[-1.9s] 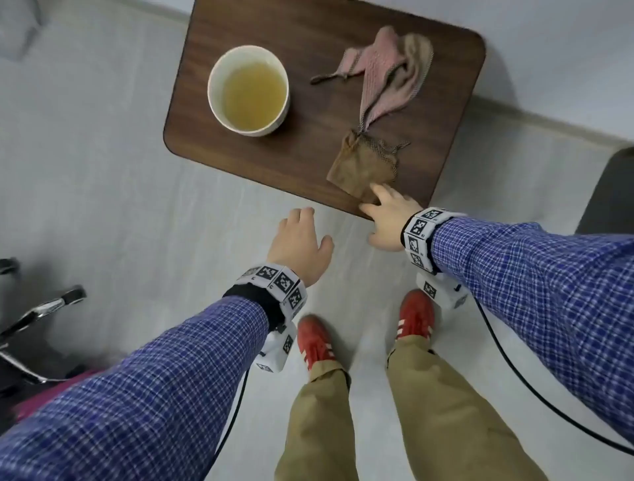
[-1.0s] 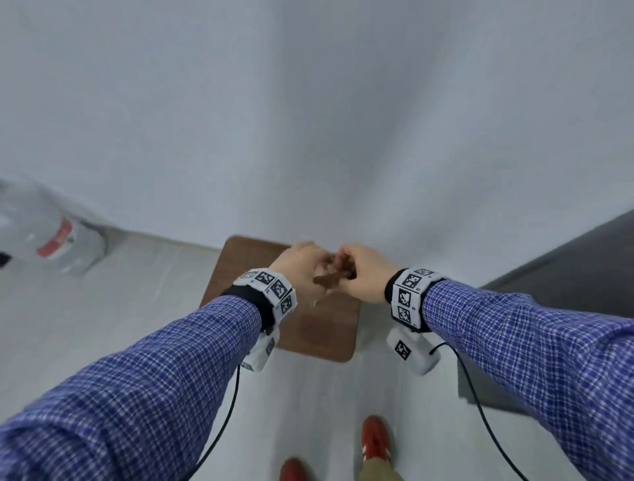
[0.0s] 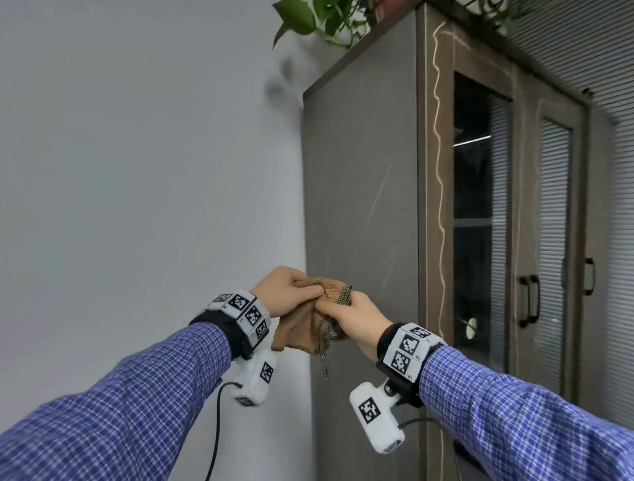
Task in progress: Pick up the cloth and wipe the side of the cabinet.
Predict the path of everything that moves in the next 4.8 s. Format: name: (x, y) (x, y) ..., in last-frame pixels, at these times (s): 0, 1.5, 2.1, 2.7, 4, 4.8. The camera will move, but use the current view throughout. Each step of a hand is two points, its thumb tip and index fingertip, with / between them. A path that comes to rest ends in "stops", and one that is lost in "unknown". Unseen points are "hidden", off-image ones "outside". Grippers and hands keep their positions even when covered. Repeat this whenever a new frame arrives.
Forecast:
brown cloth: (309, 317) (357, 204) (337, 224) (336, 263) (331, 166) (316, 190)
left hand: (321, 289)/(314, 299) (315, 243)/(313, 221) (305, 246)/(315, 221) (306, 269)/(313, 241) (331, 221)/(316, 214) (323, 226)/(324, 204)
right hand: (317, 303)/(311, 294) (347, 222)/(345, 216) (329, 245)/(329, 235) (325, 283)/(325, 274) (325, 190)/(323, 183) (316, 231)/(311, 214)

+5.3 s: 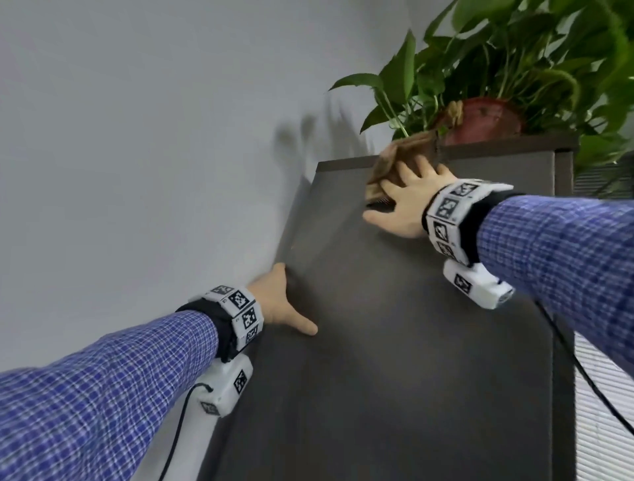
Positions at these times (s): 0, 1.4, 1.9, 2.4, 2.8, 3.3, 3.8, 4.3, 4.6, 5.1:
brown cloth: (400, 165) (405, 176) (436, 185) (405, 289) outside (405, 448) outside outside outside outside
left hand: (319, 331)/(289, 278) (319, 334)/(284, 294) (318, 334)/(281, 291) (320, 349)/(307, 287) (339, 415)/(330, 347) outside outside outside outside outside
right hand: (361, 213)/(381, 177) (357, 229)/(392, 188) (394, 240)/(414, 205) (397, 359)/(407, 320) outside outside outside outside outside outside/(403, 461)

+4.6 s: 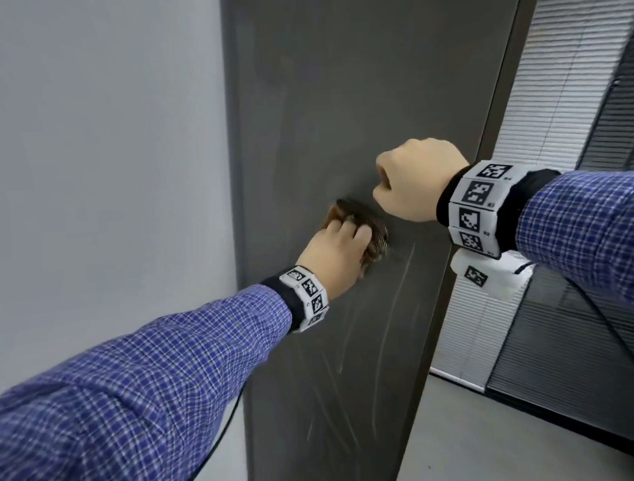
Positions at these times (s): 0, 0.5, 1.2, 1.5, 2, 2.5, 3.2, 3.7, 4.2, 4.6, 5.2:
brown cloth: (357, 226) (348, 211) (411, 305) (400, 260) (397, 336) (306, 250) (374, 358) (319, 303) (285, 318) (276, 337) (261, 346)
left hand: (352, 261)/(355, 246) (346, 241)/(364, 213) (382, 326)/(418, 314) (377, 288)/(410, 266) (361, 334)/(393, 345) (306, 291)/(309, 250) (338, 394)/(367, 369) (303, 340)/(324, 309) (307, 372)/(301, 326) (262, 400)/(264, 358) (245, 371)/(250, 342)
right hand: (379, 182)/(395, 183) (385, 185)/(380, 139) (372, 182)/(379, 138) (370, 186)/(378, 141) (370, 186)/(377, 137) (368, 189)/(377, 138) (371, 188)/(381, 139) (368, 189)/(385, 156) (312, 349)/(283, 325) (293, 368)/(282, 339) (268, 391)/(260, 352)

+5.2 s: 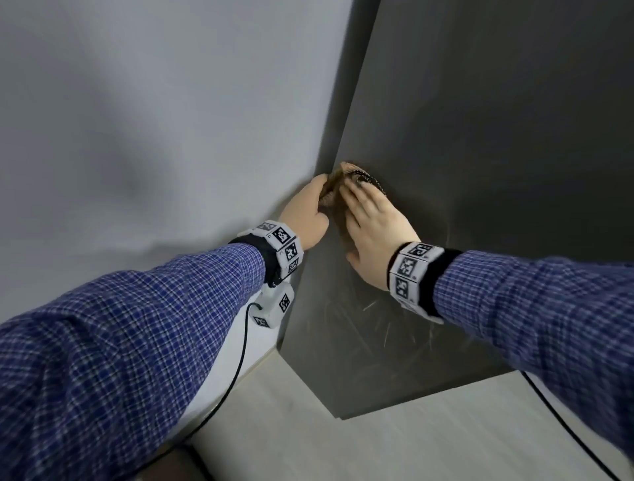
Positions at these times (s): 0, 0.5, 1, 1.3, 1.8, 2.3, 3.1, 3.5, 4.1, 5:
brown cloth: (351, 190) (388, 265) (458, 355) (442, 251) (420, 314) (404, 346) (348, 290) (336, 340) (318, 299) (335, 317)
left hand: (320, 217)/(329, 183) (330, 224)/(324, 177) (360, 204)/(337, 141) (363, 204)/(342, 138) (303, 250)/(299, 192) (300, 296)/(287, 250) (349, 331)/(349, 321) (313, 313)/(304, 295) (294, 291)/(308, 290) (308, 310)/(306, 300)
right hand: (347, 250)/(346, 198) (392, 314)/(382, 265) (476, 413)/(450, 352) (452, 307)/(438, 250) (440, 350)/(413, 309) (421, 372)/(393, 343) (353, 325)/(339, 297) (342, 359)/(327, 338) (317, 327)/(307, 302) (334, 341)/(329, 314)

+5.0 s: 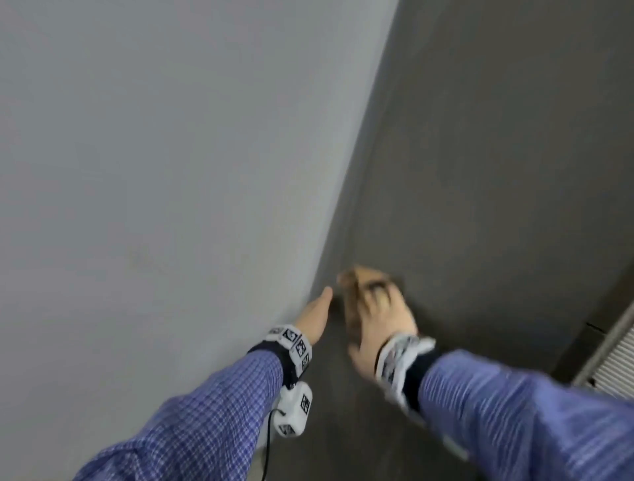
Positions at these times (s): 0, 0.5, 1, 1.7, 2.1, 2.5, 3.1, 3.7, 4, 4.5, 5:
brown cloth: (364, 293) (391, 362) (415, 413) (466, 326) (465, 343) (410, 354) (447, 371) (482, 367) (485, 355) (373, 339) (318, 384)
left hand: (328, 288)/(327, 296) (365, 341)/(354, 304) (379, 354)/(373, 360) (447, 348)/(450, 342) (429, 365)/(436, 344) (404, 359)/(389, 343) (426, 368)/(440, 354) (448, 380)/(488, 375) (452, 373)/(499, 368) (374, 371)/(372, 327) (334, 394)/(315, 372)
right hand: (357, 337)/(357, 287) (380, 422)/(377, 346) outside/(416, 408) (430, 430)/(448, 340) (434, 439)/(446, 384) outside (347, 470)/(350, 449) (361, 445)/(361, 409) (379, 446)/(378, 401) (379, 460)/(378, 415) (392, 404)/(384, 349)

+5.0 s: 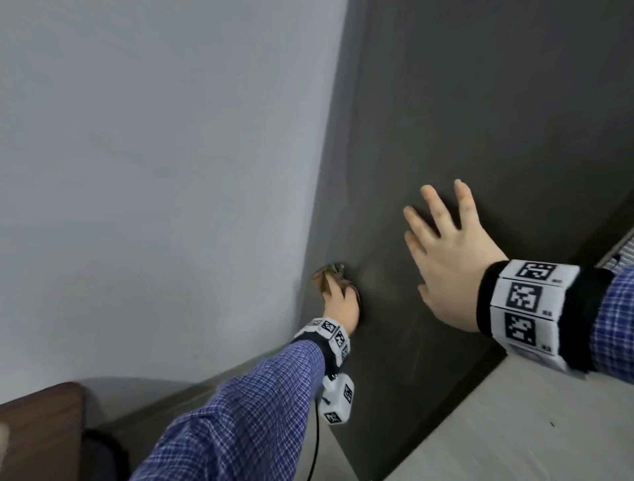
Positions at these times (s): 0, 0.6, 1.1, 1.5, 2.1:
brown cloth: (335, 281) (330, 316) (337, 334) hidden hidden
left hand: (353, 287)/(331, 270) (344, 320)/(327, 309) (347, 331)/(339, 330) unknown

